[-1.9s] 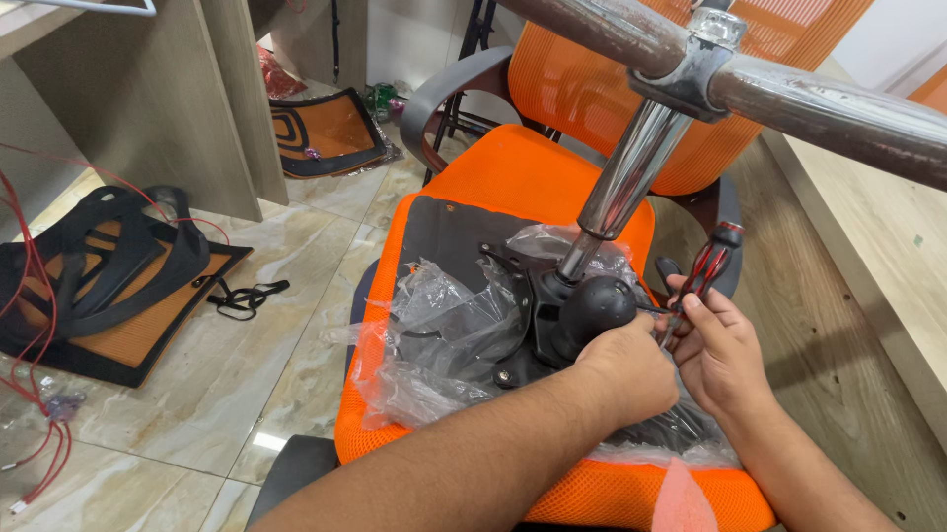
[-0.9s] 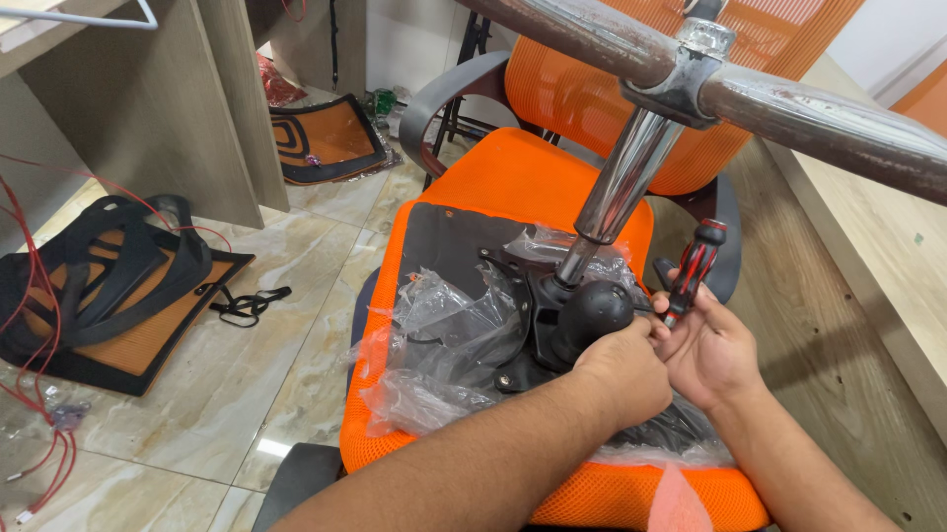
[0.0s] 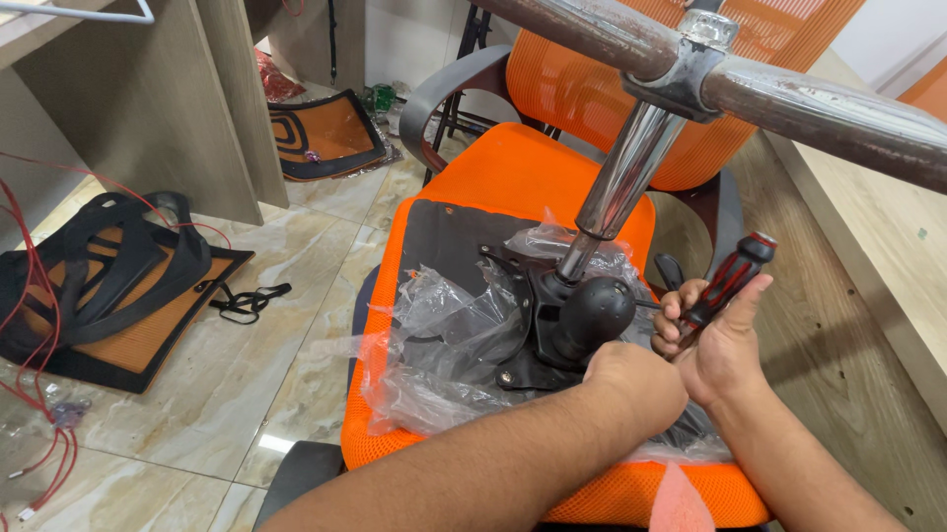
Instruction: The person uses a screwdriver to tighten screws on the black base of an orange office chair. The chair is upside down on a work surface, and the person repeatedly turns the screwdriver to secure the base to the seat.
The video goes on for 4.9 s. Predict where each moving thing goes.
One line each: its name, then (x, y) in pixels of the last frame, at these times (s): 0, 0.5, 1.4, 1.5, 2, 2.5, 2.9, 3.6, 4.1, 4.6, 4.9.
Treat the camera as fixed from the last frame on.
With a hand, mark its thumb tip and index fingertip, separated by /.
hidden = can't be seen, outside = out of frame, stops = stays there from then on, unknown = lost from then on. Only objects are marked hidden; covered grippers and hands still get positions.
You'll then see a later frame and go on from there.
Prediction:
red and black screwdriver: (715, 296) (720, 295) (708, 307) (707, 308) (732, 310) (715, 304) (736, 307) (744, 302) (697, 398) (705, 392) (706, 377)
left hand: (638, 413)/(637, 414) (643, 391)/(646, 376) (632, 416)/(640, 406) (626, 420)/(637, 404) (630, 401)/(639, 390) (624, 412)/(630, 404) (634, 402)/(642, 386) (638, 393)/(648, 353) (640, 403)/(640, 345) (637, 405)/(647, 317) (639, 400)/(644, 340)
right hand: (776, 283)/(695, 306) (775, 275)/(706, 300) (742, 279)/(698, 296) (748, 281)/(698, 297) (756, 303)/(736, 292) (717, 305)/(727, 278) (741, 302)/(745, 279) (733, 313)/(743, 275) (698, 409)/(701, 382) (688, 398)/(692, 380) (692, 388)/(705, 369)

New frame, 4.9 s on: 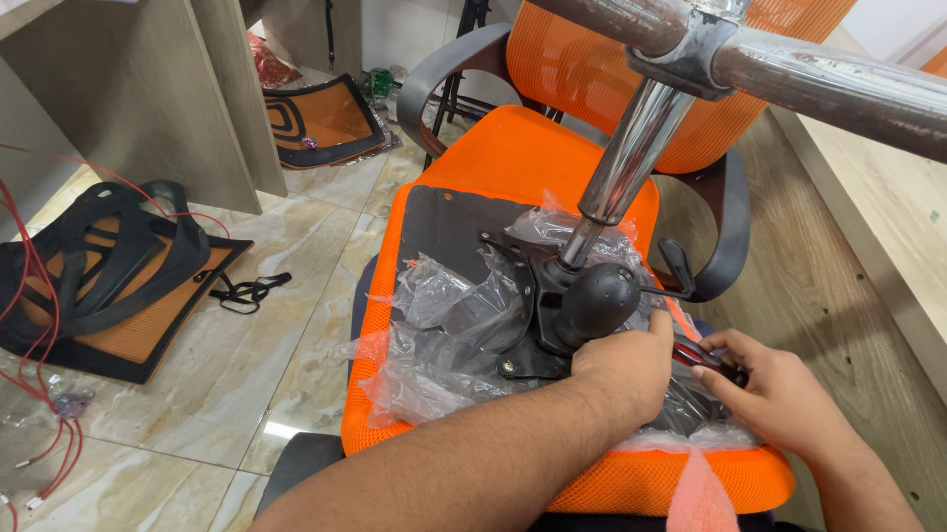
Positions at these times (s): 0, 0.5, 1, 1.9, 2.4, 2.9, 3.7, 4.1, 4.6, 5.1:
red and black screwdriver: (710, 364) (685, 335) (686, 325) (670, 348) (678, 331) (683, 323) (666, 336) (662, 318) (656, 323) (643, 328)
left hand: (642, 388)/(647, 326) (634, 394)/(643, 370) (635, 392)/(643, 365) (636, 386)/(644, 366) (639, 384)/(646, 363) (637, 392)/(644, 364) (636, 388)/(645, 369) (633, 402)/(640, 394) (630, 392)/(638, 392) (540, 355)/(492, 323)
right hand: (695, 374)/(709, 355) (677, 344)/(687, 316) (684, 336)/(692, 318) (660, 361)/(665, 334) (670, 344)/(678, 321) (678, 341)/(688, 319) (667, 350)/(666, 340) (641, 332)/(629, 333) (643, 341)/(632, 348) (617, 338)/(611, 332)

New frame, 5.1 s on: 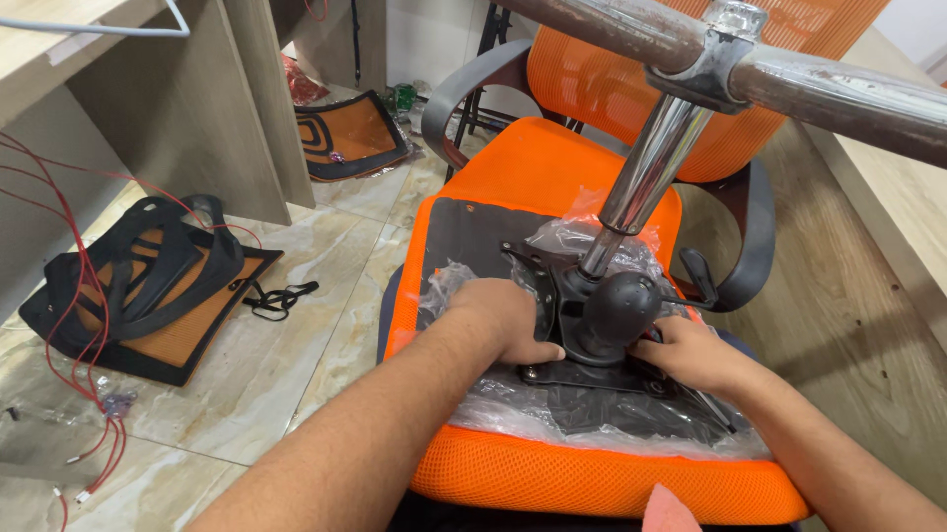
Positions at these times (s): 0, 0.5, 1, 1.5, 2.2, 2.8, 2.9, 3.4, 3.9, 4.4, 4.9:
red and black screwdriver: (658, 337) (680, 327) (687, 314) (746, 299) (735, 298) stops
left hand: (556, 362)/(509, 331) (559, 359)/(537, 358) (616, 417)/(620, 415) (651, 418)/(663, 415) (662, 404)/(671, 399) (658, 408)/(666, 404) (655, 414)/(664, 407) (655, 411)/(667, 401) (665, 395)/(670, 383) (659, 408)/(669, 380) (658, 404)/(667, 385)
right hand: (632, 347)/(626, 341) (638, 354)/(632, 358) (663, 324)/(664, 341) (749, 278)/(737, 294) (748, 277)/(720, 300) (764, 274)/(730, 293) (759, 275)/(728, 295) (758, 275)/(726, 295) (750, 274)/(722, 297) stops

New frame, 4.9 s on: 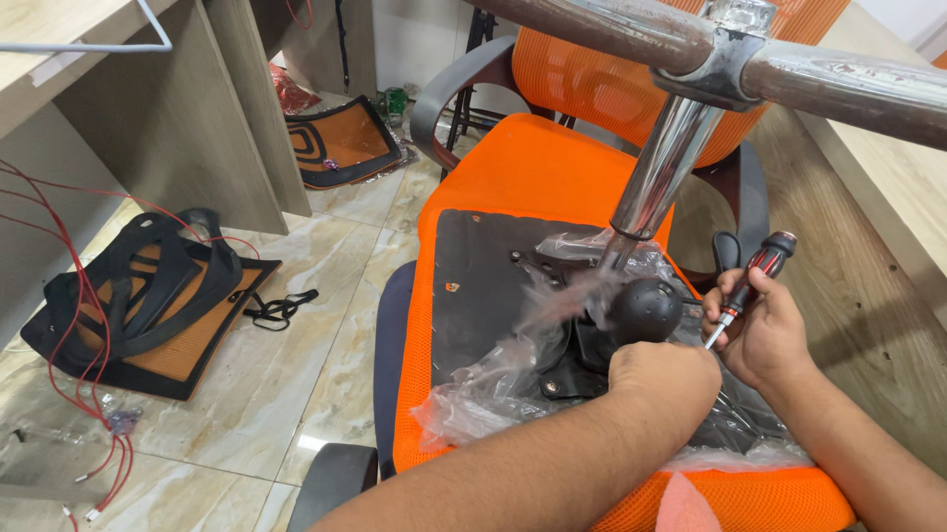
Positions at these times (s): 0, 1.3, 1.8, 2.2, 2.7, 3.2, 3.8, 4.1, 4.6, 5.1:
red and black screwdriver: (744, 293) (741, 295) (744, 294) (744, 295) (750, 293) (783, 297) (792, 295) (792, 297) (803, 293) (831, 289)
left hand: (672, 408)/(680, 388) (681, 415)/(690, 389) (682, 417)/(692, 389) (676, 418)/(692, 393) (674, 420)/(696, 408) (679, 419)/(693, 414) (695, 407)/(701, 397) (687, 412)/(696, 401) (690, 400)/(703, 390) (692, 398)/(698, 343)
right hand: (759, 269)/(728, 289) (754, 273)/(725, 291) (755, 272)/(727, 291) (754, 274)/(725, 293) (764, 272)/(735, 291) (803, 272)/(772, 290) (813, 270)/(780, 287) (816, 271)/(782, 287) (831, 268)/(793, 286) (841, 283)/(819, 275)

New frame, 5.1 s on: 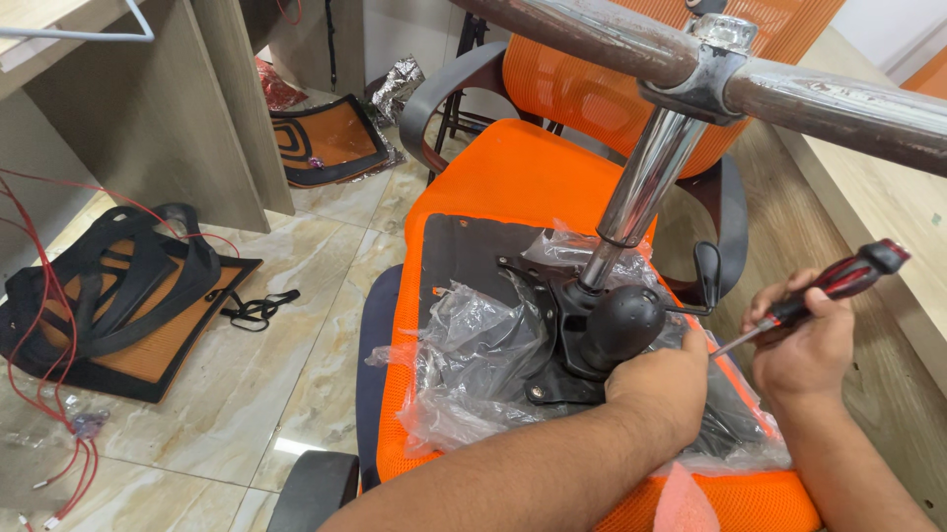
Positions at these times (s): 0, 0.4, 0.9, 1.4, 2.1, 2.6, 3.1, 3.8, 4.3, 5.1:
red and black screwdriver: (808, 300) (751, 304) (775, 309) (783, 307) (771, 304) (769, 302) (757, 300) (729, 293) (752, 294) (751, 295)
left hand: (675, 405)/(681, 351) (677, 402)/(686, 357) (676, 405)/(681, 359) (675, 404)/(681, 360) (674, 414)/(681, 364) (676, 404)/(684, 359) (675, 403)/(682, 358) (672, 410)/(674, 388) (670, 413)/(677, 387) (673, 411)/(673, 365)
right hand: (818, 294)/(797, 287) (736, 312)/(731, 304) (766, 313)/(756, 300) (772, 310)/(769, 298) (757, 304)/(756, 297) (738, 305)/(755, 297) (729, 327)/(740, 292) (720, 303)/(744, 277) (749, 311)/(741, 280) (731, 310)/(755, 286)

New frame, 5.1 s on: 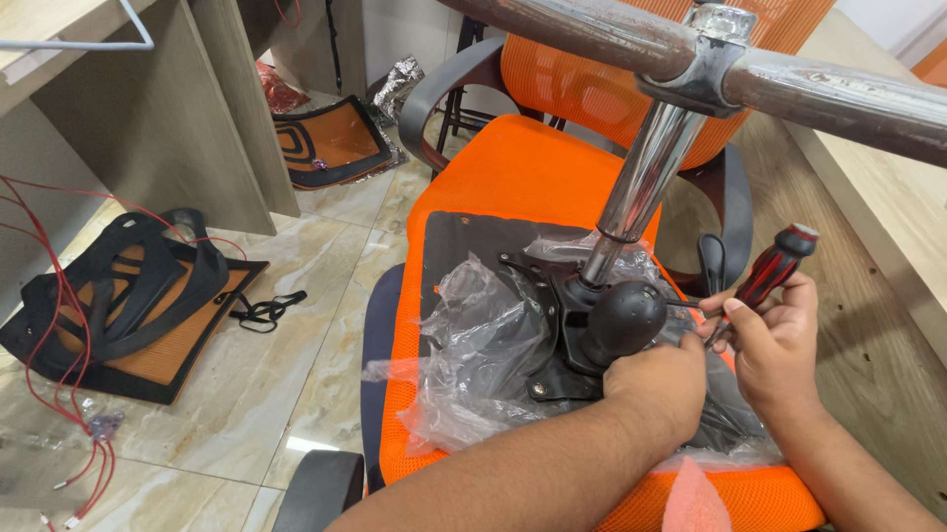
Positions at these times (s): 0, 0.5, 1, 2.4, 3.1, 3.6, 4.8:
left hand: (677, 405)/(678, 359) (678, 402)/(685, 353) (675, 401)/(681, 359) (676, 402)/(676, 355) (673, 407)/(674, 357) (676, 399)/(680, 351) (675, 403)/(680, 379)
right hand: (735, 302)/(760, 278) (744, 299)/(758, 280) (739, 301)/(761, 281) (733, 318)/(723, 289) (729, 312)/(717, 297) (717, 308)/(720, 297) (746, 292)/(739, 291)

